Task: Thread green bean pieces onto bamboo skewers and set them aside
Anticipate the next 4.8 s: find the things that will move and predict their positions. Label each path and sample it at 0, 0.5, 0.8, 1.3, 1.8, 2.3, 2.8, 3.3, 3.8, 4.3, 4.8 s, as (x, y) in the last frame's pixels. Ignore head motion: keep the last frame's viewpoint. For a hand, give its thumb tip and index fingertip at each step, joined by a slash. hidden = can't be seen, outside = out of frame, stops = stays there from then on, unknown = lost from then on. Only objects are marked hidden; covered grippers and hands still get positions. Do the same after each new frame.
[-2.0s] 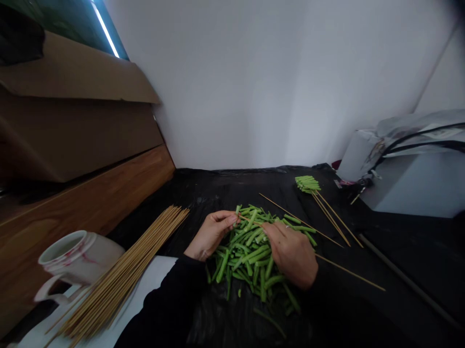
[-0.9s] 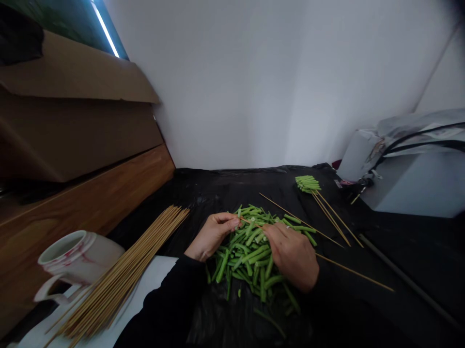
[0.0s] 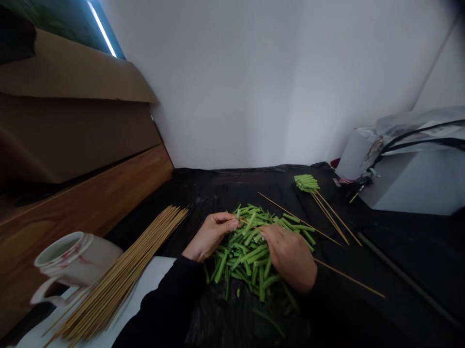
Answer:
green bean piece: (238, 217) (239, 218) (239, 219) (251, 224) (256, 219) (257, 219) (257, 219) (255, 221) (254, 222) stops
green bean piece: hidden hidden hidden hidden hidden hidden (233, 234) (234, 213) (236, 214) (237, 215) (238, 217)
left hand: (240, 222)/(240, 221) (241, 224)/(240, 223) (241, 224)/(240, 224) (245, 226)/(246, 222) (244, 221)/(241, 216) (244, 236)/(238, 235) (239, 239)/(240, 237) (235, 217)/(236, 210) (237, 216)/(238, 213) (239, 218)/(239, 217) (239, 220)/(240, 219)
right hand: (267, 234)/(260, 238) (266, 235)/(260, 239) (266, 235)/(259, 238) (265, 232)/(258, 234) (269, 228)/(264, 227) (269, 227)/(265, 227) (269, 227)/(264, 228) (268, 230)/(262, 228) (268, 231)/(261, 230) (269, 233)/(261, 231) (268, 233)/(262, 236)

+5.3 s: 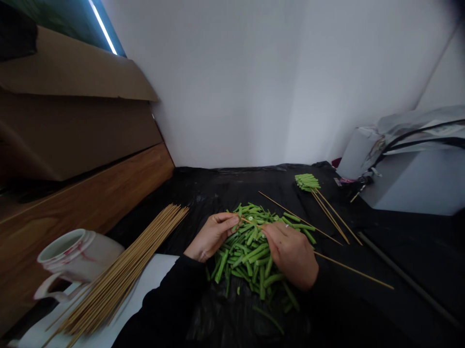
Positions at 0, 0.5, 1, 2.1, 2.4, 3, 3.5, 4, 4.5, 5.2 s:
bamboo skewer: (305, 247) (303, 248) (303, 249) (303, 251) (303, 252) (295, 243) (300, 241) (300, 241) (299, 243) (302, 245)
green bean piece: (255, 225) (255, 224) (255, 223) (254, 224) (256, 227) (257, 223) (256, 215) (256, 215) (254, 218) (252, 221)
green bean piece: (240, 217) (240, 217) (241, 218) (244, 220) (252, 226) (251, 217) (251, 214) (252, 214) (249, 217) (248, 220)
green bean piece: hidden hidden hidden (222, 268) (222, 268) (222, 268) (221, 269) (230, 259) (228, 219) (232, 213)
left hand: (241, 219)/(241, 218) (241, 220)/(241, 219) (242, 220)/(242, 221) (244, 222)/(245, 223) (253, 230)/(251, 229) (250, 224)/(251, 225) (229, 259)/(221, 251) (236, 245)/(232, 246) (227, 205)/(226, 211) (233, 213)/(237, 203)
right hand: (268, 232)/(262, 236) (268, 232)/(261, 234) (267, 233)/(260, 235) (267, 234)/(259, 237) (266, 235)/(259, 240) (267, 231)/(260, 230) (269, 227)/(264, 226) (269, 227)/(264, 226) (268, 229)/(262, 228) (265, 231)/(261, 233)

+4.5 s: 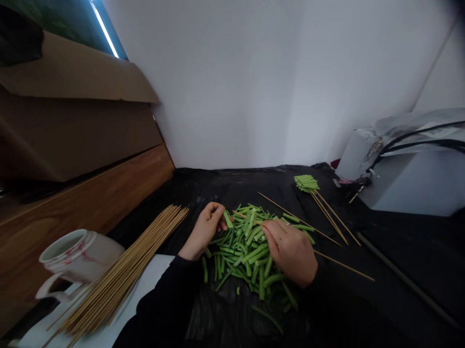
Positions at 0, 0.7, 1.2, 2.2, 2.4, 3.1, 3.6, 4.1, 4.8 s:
green bean piece: (228, 219) (231, 213) (231, 211) (233, 214) (233, 214) (235, 215) (241, 223) (235, 214) (236, 214)
left hand: (227, 206)/(225, 211) (233, 214)/(236, 204) (233, 214)/(233, 208) (234, 213)/(235, 211) (235, 213)/(237, 215) (237, 215)/(238, 216) (243, 222)/(242, 223) (245, 222)/(246, 223) (241, 216)/(241, 219)
right hand: (267, 229)/(261, 229) (264, 231)/(260, 233) (267, 230)/(263, 232) (268, 231)/(261, 230) (269, 232)/(261, 231) (268, 231)/(262, 234) (269, 234)/(263, 240) (263, 232)/(259, 232) (266, 232)/(259, 232)

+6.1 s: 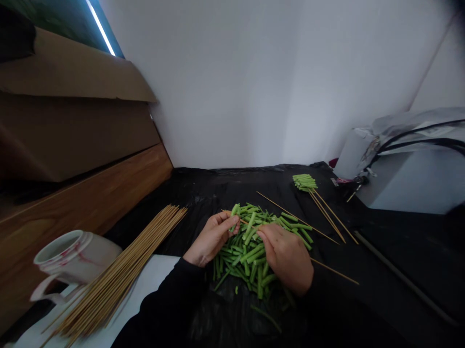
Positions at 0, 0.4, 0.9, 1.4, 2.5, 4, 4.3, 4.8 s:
bamboo skewer: (287, 246) (288, 246) (289, 242) (291, 242) (297, 235) (312, 227) (315, 231) (314, 231)
green bean piece: (251, 224) (252, 225) (253, 221) (253, 223) (260, 212) (275, 212) stops
green bean piece: (247, 223) (248, 223) (247, 220) (248, 221) (254, 210) (269, 211) stops
green bean piece: (234, 215) (236, 215) (234, 212) (235, 214) (250, 209) (264, 210) stops
green bean piece: hidden hidden hidden hidden (204, 250) (241, 198) stops
left hand: (240, 217)/(240, 223) (241, 217)/(240, 224) (239, 215)/(241, 216) (235, 214)/(235, 220) (201, 244)/(204, 241) (242, 204)/(244, 198) stops
right hand: (262, 233)/(257, 236) (263, 233)/(259, 237) (264, 230)/(259, 233) (267, 233)/(257, 228) (272, 224)/(266, 220) (286, 220)/(277, 214) stops

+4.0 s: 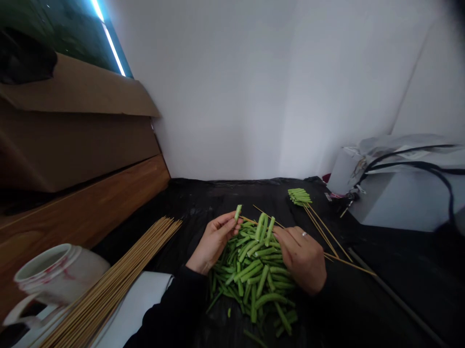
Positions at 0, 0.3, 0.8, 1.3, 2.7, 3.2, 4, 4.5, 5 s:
bamboo skewer: (305, 246) (309, 249) (307, 250) (305, 253) (300, 257) stops
left hand: (238, 220)/(240, 213) (239, 221)/(241, 214) (239, 221)/(241, 215) (239, 221)/(240, 219) (243, 225)/(245, 223) (244, 225)/(246, 224) (236, 222)/(239, 217) (236, 221)/(239, 217) (241, 225)/(242, 222)
right hand: (280, 238)/(272, 231) (282, 239)/(272, 232) (281, 239)/(272, 233) (279, 243)/(269, 237) (276, 246)/(267, 241) stops

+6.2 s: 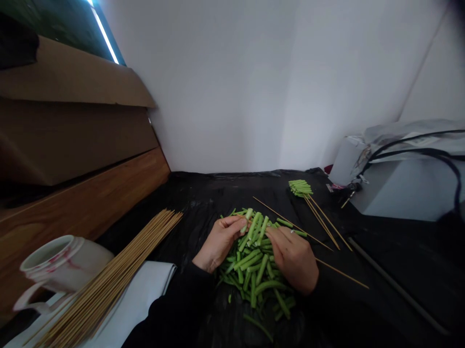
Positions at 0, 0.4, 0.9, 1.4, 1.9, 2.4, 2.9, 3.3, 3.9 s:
bamboo skewer: (298, 248) (302, 244) (306, 238) (305, 239) (304, 240) (301, 244) stops
green bean piece: (264, 228) (267, 222) (272, 219) (270, 221) (269, 221) (265, 226) stops
green bean piece: (259, 226) (262, 220) (266, 217) (265, 219) (264, 219) (260, 224) stops
green bean piece: (254, 224) (258, 218) (262, 216) (260, 217) (259, 217) (256, 223) stops
green bean piece: (248, 217) (254, 216) (258, 214) (257, 214) (255, 215) (251, 221) stops
green bean piece: hidden hidden hidden (238, 235) (233, 213) (232, 217) (233, 217) (235, 215) (235, 214)
left hand: (249, 221)/(251, 225) (249, 222)/(250, 221) (253, 237)/(251, 234) (252, 236)/(252, 235) (236, 214)/(235, 209) (233, 211)/(235, 207) (236, 212)/(236, 209) stops
right hand: (273, 237)/(264, 233) (277, 231)/(269, 226) (280, 227)/(274, 224) (279, 228)/(272, 224) (277, 229)/(270, 226) (276, 235)/(266, 230) stops

